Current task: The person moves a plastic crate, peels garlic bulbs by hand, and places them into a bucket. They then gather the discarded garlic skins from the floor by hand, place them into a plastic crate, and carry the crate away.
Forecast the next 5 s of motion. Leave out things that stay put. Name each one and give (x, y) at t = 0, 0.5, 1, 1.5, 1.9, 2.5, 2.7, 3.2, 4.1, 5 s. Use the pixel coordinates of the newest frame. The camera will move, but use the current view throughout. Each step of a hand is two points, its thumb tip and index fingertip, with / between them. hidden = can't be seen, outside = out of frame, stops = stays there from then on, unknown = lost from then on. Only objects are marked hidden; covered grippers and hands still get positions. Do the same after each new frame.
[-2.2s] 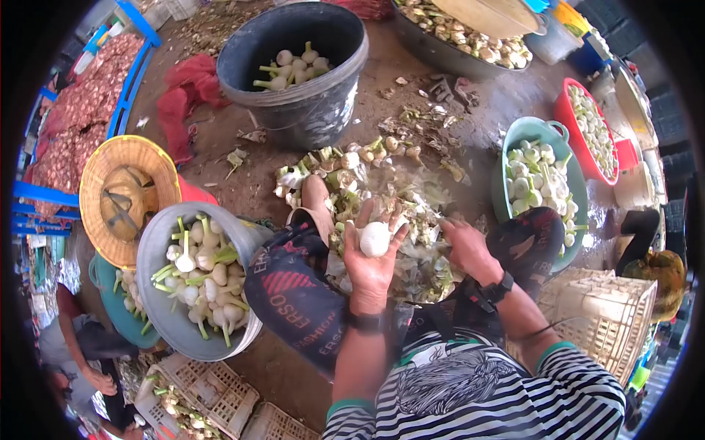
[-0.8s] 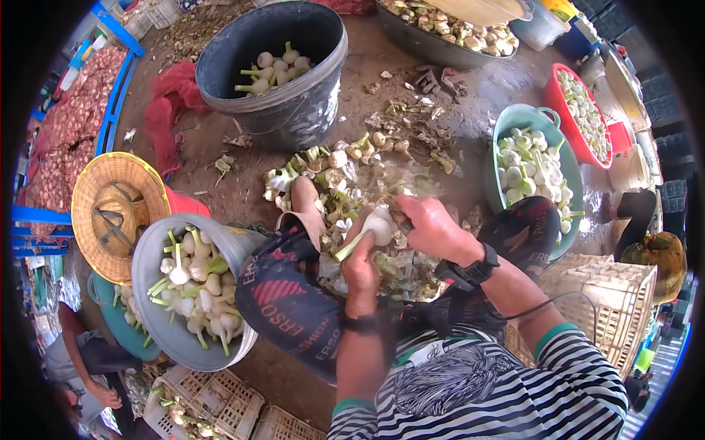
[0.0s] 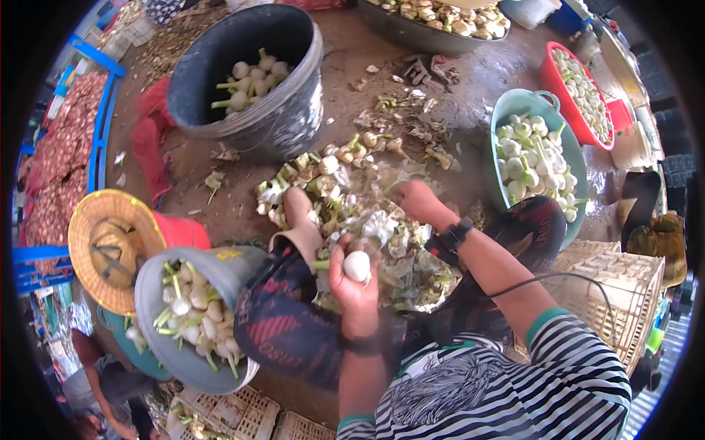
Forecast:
white garlic bulb with green stem: (357, 265) (365, 255) (372, 255) (371, 265) (365, 252) (357, 262) (357, 263) (366, 271) (366, 278) (372, 294)
large garlic bulb with pale stem: hidden hidden hidden hidden hidden (341, 227) (342, 225) (347, 239) (360, 242) (380, 259)
brownish unpeeled garlic bulb: hidden hidden (381, 189) (237, 219) stops
small peeling knife: hidden hidden hidden hidden hidden hidden hidden (378, 241) (386, 239) (397, 217)
left hand: (332, 250)/(344, 237) (355, 237)/(357, 230) (356, 232)/(338, 217) (359, 249)/(357, 237) (352, 234)/(352, 226) (334, 239)/(332, 219) (349, 246)/(332, 223) (354, 252)/(331, 232) (361, 256)/(343, 231) (365, 276)/(362, 236)
right hand: (394, 196)/(394, 190) (439, 163)/(441, 153) (369, 180)/(362, 181) (373, 168)/(372, 158) (326, 168)/(316, 166) (361, 239)/(339, 211) (368, 239)/(351, 207) (383, 243)/(379, 236) (393, 239)/(384, 227) (404, 222)/(398, 210)

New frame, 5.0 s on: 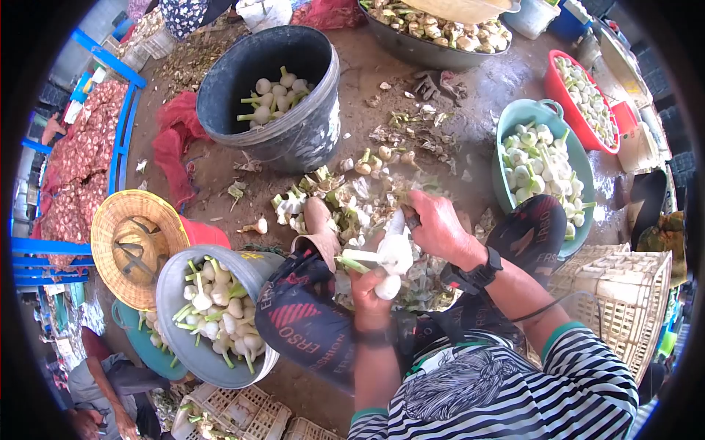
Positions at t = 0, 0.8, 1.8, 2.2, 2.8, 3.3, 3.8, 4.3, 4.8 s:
large garlic bulb with pale stem: (394, 253) (369, 249) hidden hidden hidden hidden hidden hidden hidden
garlic bulb with thin stem: hidden (405, 161) (405, 153) (360, 167) (363, 227) (361, 232) (374, 236) (373, 243) (368, 238)
small peeling knife: (409, 217) hidden hidden hidden hidden hidden (403, 236) stops
left hand: (381, 268)/(378, 233) (343, 253)/(362, 227) (373, 224)/(385, 222) (353, 214)/(362, 210) (387, 230)/(356, 212) (380, 238)/(360, 216) (368, 235)/(374, 217) (347, 241)/(376, 235) (371, 234)/(373, 220)
right hand: (415, 221)/(410, 210) (436, 221)/(430, 220) (405, 156)/(407, 153) (369, 183)/(363, 162) (376, 212)/(368, 201) (395, 221)/(382, 209) (394, 235)/(382, 219) (407, 228)/(386, 211) (403, 235)/(390, 228)

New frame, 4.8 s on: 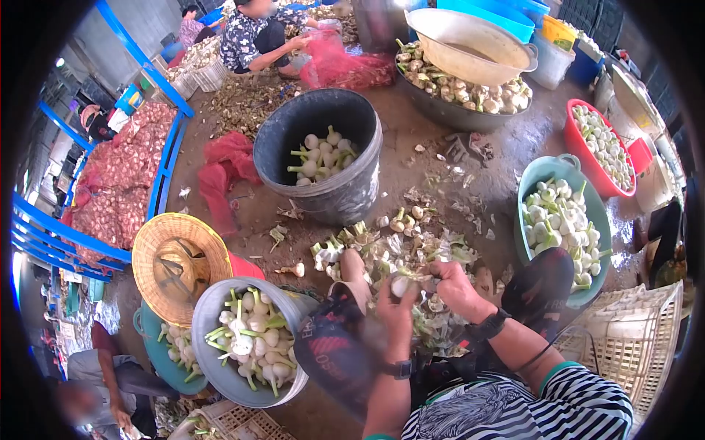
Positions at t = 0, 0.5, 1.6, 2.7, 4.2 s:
garlic bulb with thin stem: (401, 285) (411, 280) (383, 289) (389, 266) (414, 307)
garlic bulb with long green stem: hidden (395, 225) (395, 225) (386, 238) (409, 279)
small peeling knife: (427, 284) (435, 290) (406, 292) hidden (436, 282)
left hand: (403, 282)/(405, 272) (395, 284)/(403, 267) (366, 280)/(386, 262) (393, 264)/(371, 256) (408, 281)/(405, 272)
right hand: (430, 284)/(419, 278) (428, 285)/(422, 285) (397, 291)/(398, 285) (396, 225)/(393, 221) (427, 281)/(419, 273)

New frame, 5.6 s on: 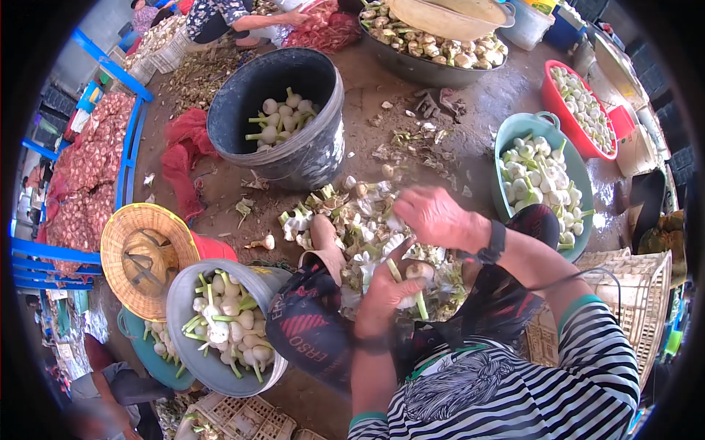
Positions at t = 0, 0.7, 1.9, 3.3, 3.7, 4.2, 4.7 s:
garlic bulb with thin stem: (405, 299) (393, 286) hidden hidden hidden hidden hidden
garlic bulb with long green stem: (419, 273) (389, 257) hidden hidden hidden hidden hidden
garlic bulb with green stem: (388, 170) (388, 170) (388, 170) (405, 240) (403, 251) (409, 252) (395, 251)
small peeling knife: hidden hidden hidden (437, 236) (426, 251) (433, 247) hidden
left hand: (421, 273)/(414, 245) (400, 255)/(394, 242) (233, 305)/(228, 288) (425, 247)/(405, 224) (414, 255)/(405, 235) (391, 249)/(398, 241) (395, 258)/(385, 226)
right hand: (410, 222)/(405, 213) (416, 257)/(412, 250) (399, 162)/(400, 161) (436, 231)/(423, 221) (423, 247)/(418, 237) (426, 245)/(425, 239) (425, 249)/(427, 242)

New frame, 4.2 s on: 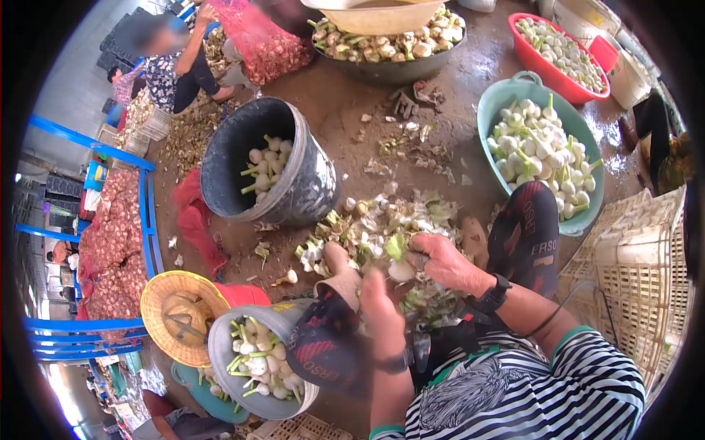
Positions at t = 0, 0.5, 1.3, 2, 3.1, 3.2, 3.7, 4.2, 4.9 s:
garlic bulb with green stem: (400, 267) (380, 272) (399, 272) (392, 266) hidden hidden hidden hidden (389, 307)
garlic bulb with thick green stem: hidden hidden hidden hidden hidden hidden (358, 268) (366, 279) (368, 287)
small peeling knife: (416, 260) hidden hidden (392, 265) hidden hidden hidden hidden (396, 274)
left hand: (376, 271)/(385, 260) (371, 284)/(361, 254) (396, 292)/(388, 258) (393, 271)/(371, 253) (364, 263)/(364, 255) (366, 262)/(364, 256) (367, 275)/(353, 259) (386, 280)/(355, 269) (354, 291)/(369, 274)
right hand: (409, 260)/(408, 254) (423, 257)/(424, 248) (397, 252)/(392, 246) (393, 262)/(379, 260) (372, 199)/(365, 194) (367, 202)/(358, 200) (373, 225)/(363, 211) (372, 266)/(370, 262) (386, 278)/(372, 273)

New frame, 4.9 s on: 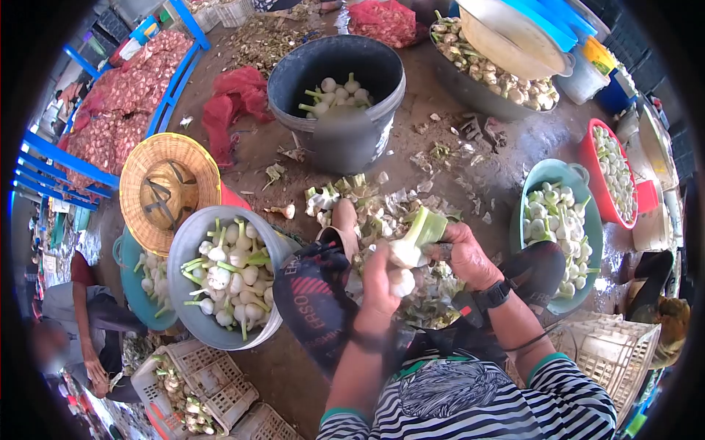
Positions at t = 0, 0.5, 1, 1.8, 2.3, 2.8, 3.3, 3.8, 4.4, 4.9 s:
brownish unpeeled garlic bulb: (287, 211) (287, 211) (287, 211) (287, 211) (287, 211) (287, 211) (287, 211) (287, 211) (299, 202) (317, 189)
garlic bulb with green stem: (401, 282) (408, 283) (405, 284) (401, 284) (391, 265) (382, 267) (295, 291) hidden hidden hidden
garlic bulb with thick green stem: (405, 251) (409, 251) (406, 254) (410, 251) (387, 233) (381, 233) (275, 252) hidden hidden hidden
left hand: (394, 246)/(410, 239) (396, 238)/(416, 238) (393, 247)/(402, 233) (385, 244)/(409, 243) (379, 245)/(379, 224) (362, 241)/(376, 220) (248, 274)/(256, 235) (257, 304)/(245, 303) (254, 306)/(235, 299) (246, 305)/(227, 295)
right hand: (426, 251)/(416, 240) (418, 267)/(413, 259) (431, 251)/(428, 230) (446, 227)/(436, 227) (425, 235)/(422, 212) (436, 206)/(429, 209) (421, 233)/(411, 229) (331, 209)/(325, 205) (305, 207)/(302, 203) (325, 169)/(315, 164)

